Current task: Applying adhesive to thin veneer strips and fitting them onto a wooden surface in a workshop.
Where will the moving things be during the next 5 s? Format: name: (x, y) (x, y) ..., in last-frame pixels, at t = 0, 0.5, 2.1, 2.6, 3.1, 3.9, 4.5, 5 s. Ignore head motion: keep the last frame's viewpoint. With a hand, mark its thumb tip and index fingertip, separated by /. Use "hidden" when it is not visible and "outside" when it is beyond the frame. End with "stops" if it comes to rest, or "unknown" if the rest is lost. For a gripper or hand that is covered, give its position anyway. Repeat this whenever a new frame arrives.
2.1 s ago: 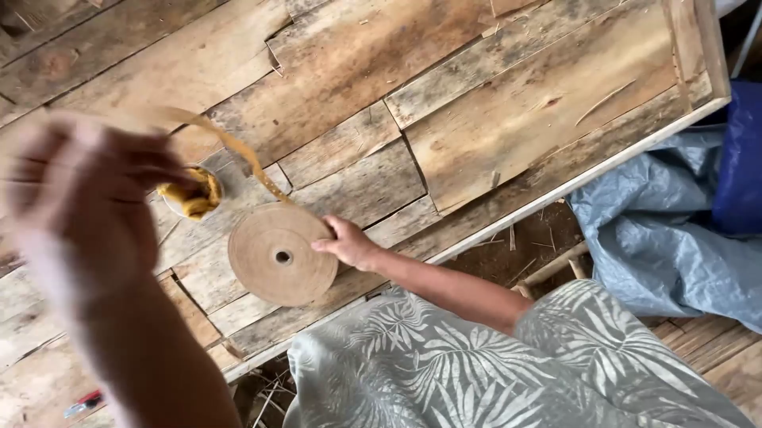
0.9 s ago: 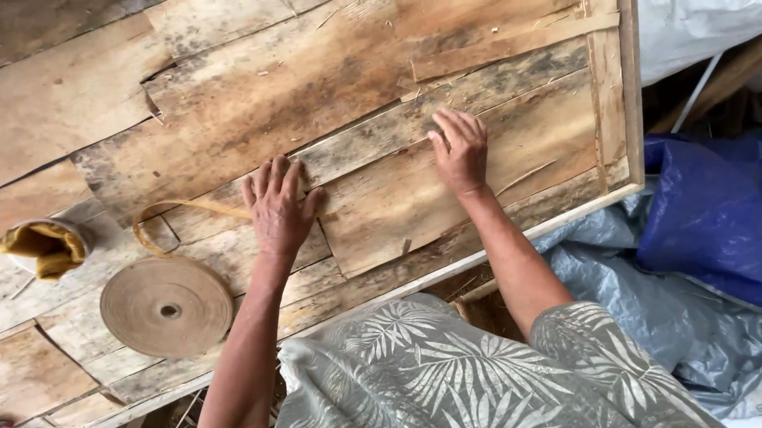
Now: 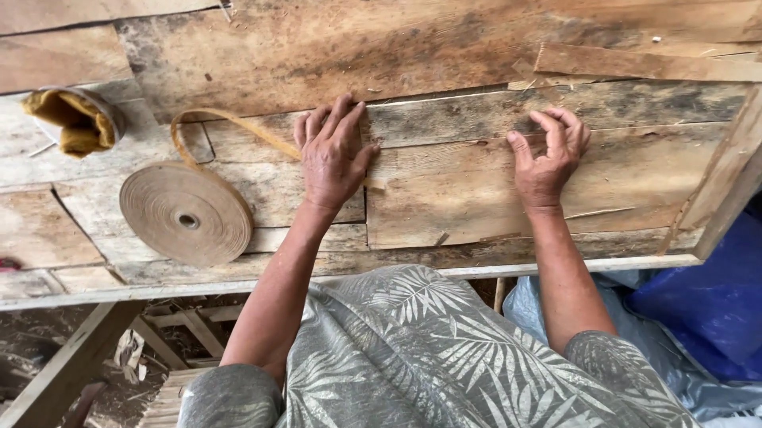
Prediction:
red utility knife: (7, 264) (7, 264) (7, 264) (19, 268) (29, 272) (438, 219) (453, 184) (460, 175)
left hand: (377, 150)/(361, 105) (360, 134)/(367, 100) (206, 238)/(232, 235) unknown
right hand: (507, 129)/(533, 115) (513, 131)/(534, 117) (474, 162)/(483, 147) (335, 261)/(329, 253) (304, 275)/(300, 264) (454, 240)/(466, 226) (475, 180)/(473, 166) (436, 193)/(443, 161)

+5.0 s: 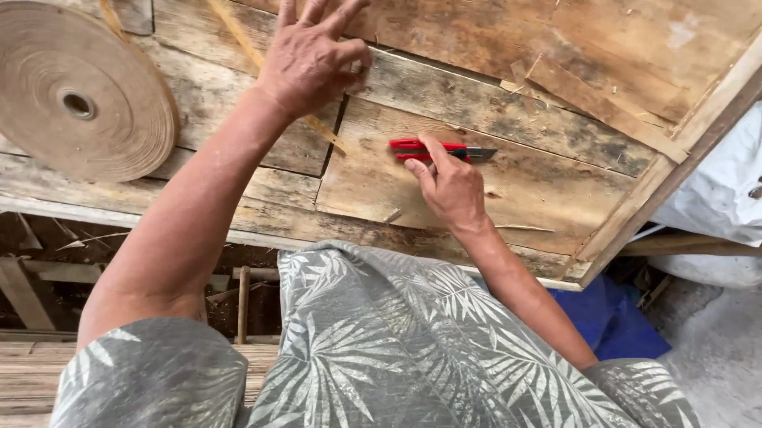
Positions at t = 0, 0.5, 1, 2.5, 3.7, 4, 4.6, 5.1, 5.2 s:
red utility knife: (438, 150) (450, 190) (449, 139) (447, 77) (437, 81) (436, 82) (442, 86) stops
left hand: (363, 85)/(362, 71) (356, 95)/(363, 71) (360, 89)/(336, 45) (358, 87)/(356, 30) (359, 81)/(364, 64) (362, 99)/(364, 60) (359, 98)/(350, 55) (379, 122)/(373, 90) (378, 121)/(373, 90)
right hand: (408, 163)/(422, 134) (441, 194)/(449, 199) (458, 172)/(471, 132) (422, 108)/(436, 119) (421, 117)/(446, 98) (421, 115)/(446, 101) (411, 117)/(435, 104) (420, 115)/(448, 96) (419, 115)/(446, 97)

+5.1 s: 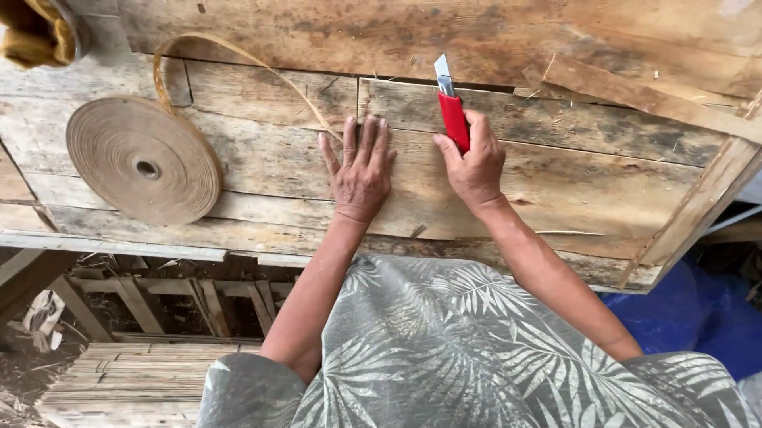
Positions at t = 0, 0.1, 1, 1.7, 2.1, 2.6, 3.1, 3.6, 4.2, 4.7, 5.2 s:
red utility knife: (451, 111) (450, 111) (477, 128) (493, 154) (527, 162) stops
strip of perforated brown tape: (321, 120) (321, 120) (321, 120) (321, 120) (321, 120) (321, 120) (321, 120) (321, 120) (275, 113) (208, 152) (261, 213)
left hand: (395, 149)/(386, 121) (395, 149)/(385, 121) (423, 151)/(426, 117) (417, 151)/(425, 121) (398, 147)/(420, 115) (395, 150)/(419, 116) (393, 148)/(404, 112) (193, 190)/(167, 175) (280, 108)/(276, 70) (263, 165)/(267, 140) (276, 190)/(274, 182)
right hand: (435, 137)/(461, 114) (435, 136)/(460, 115) (467, 151)/(493, 119) (492, 167)/(509, 148) (529, 186)/(548, 173) (458, 191)/(467, 174) (452, 184)/(463, 162) (455, 176)/(460, 160) (334, 120)/(332, 106) (315, 154)/(308, 143) (340, 209)/(333, 206)

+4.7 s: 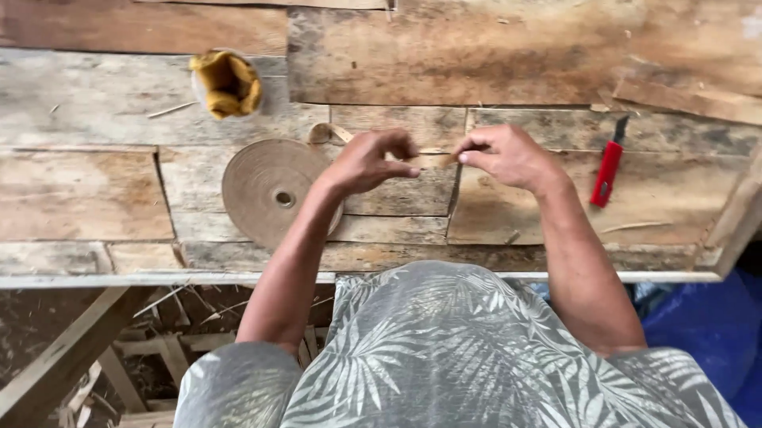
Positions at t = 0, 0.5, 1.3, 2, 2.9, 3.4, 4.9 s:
strip of perforated brown tape: (433, 153) (435, 206) (457, 234) (443, 237) (451, 221) (440, 221) (443, 183)
left hand: (420, 177)/(417, 158) (412, 203)/(407, 198) (441, 232)/(438, 231) (428, 235)/(421, 239) (448, 216)/(439, 216) (432, 220)/(426, 216) (436, 186)/(432, 182)
right hand: (461, 164)/(453, 157) (466, 215)/(457, 214) (470, 234)/(467, 234) (456, 226)/(453, 227) (454, 225)/(452, 227) (445, 227)/(444, 231) (446, 189)/(445, 194)

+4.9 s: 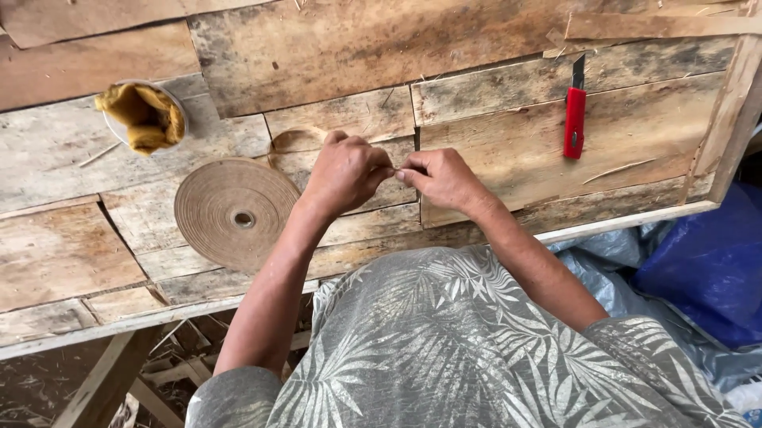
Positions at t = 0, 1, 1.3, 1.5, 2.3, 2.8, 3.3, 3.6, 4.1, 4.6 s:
strip of perforated brown tape: (394, 170) (383, 181) (394, 145) (386, 139) (131, 66) (195, 183) (218, 196) (229, 192) (218, 173) (205, 185)
left hand: (390, 174)/(386, 171) (381, 183)/(378, 181) (333, 170)/(330, 164) (273, 140)/(271, 133) (122, 148)/(73, 136) (171, 133)/(98, 95) (186, 126)/(112, 86) (188, 130)/(120, 86) (177, 110)/(113, 71) (165, 111)/(103, 75)
right hand: (400, 175)/(401, 181) (386, 180)/(385, 189) (433, 138)/(426, 142) (417, 143)/(412, 140) (204, 140)/(186, 127) (181, 114)/(179, 133) (180, 94)/(184, 103) (183, 131)/(187, 142) (182, 58)/(192, 80) (174, 99)/(179, 121)

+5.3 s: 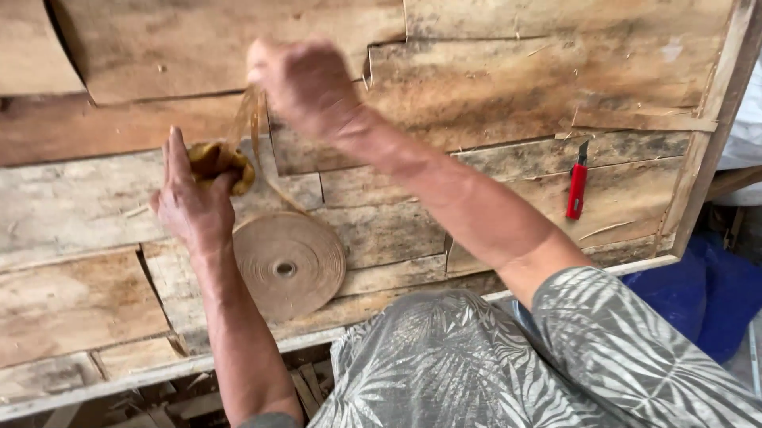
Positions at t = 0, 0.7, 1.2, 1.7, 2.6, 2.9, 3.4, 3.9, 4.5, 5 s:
strip of perforated brown tape: (243, 121) (531, 219) (500, 197) (470, 192) (459, 174) (479, 178) (504, 180) (458, 177) (454, 168) (452, 169)
left hand: (233, 176)/(170, 128) (502, 244)/(504, 216) (490, 245)/(494, 250) (474, 226)/(481, 229) (461, 218)/(474, 225) (485, 224)/(490, 229) (501, 232)/(506, 235) (461, 219)/(473, 223) (457, 211)/(470, 218) (454, 210)/(469, 219)
right hand: (245, 63)/(260, 78) (556, 208)/(556, 209) (528, 164)/(527, 166) (487, 152)/(490, 153) (454, 125)/(461, 125) (476, 127)/(478, 128) (505, 133)/(510, 130) (454, 131)/(462, 129) (453, 118)/(460, 118) (447, 119)/(455, 119)

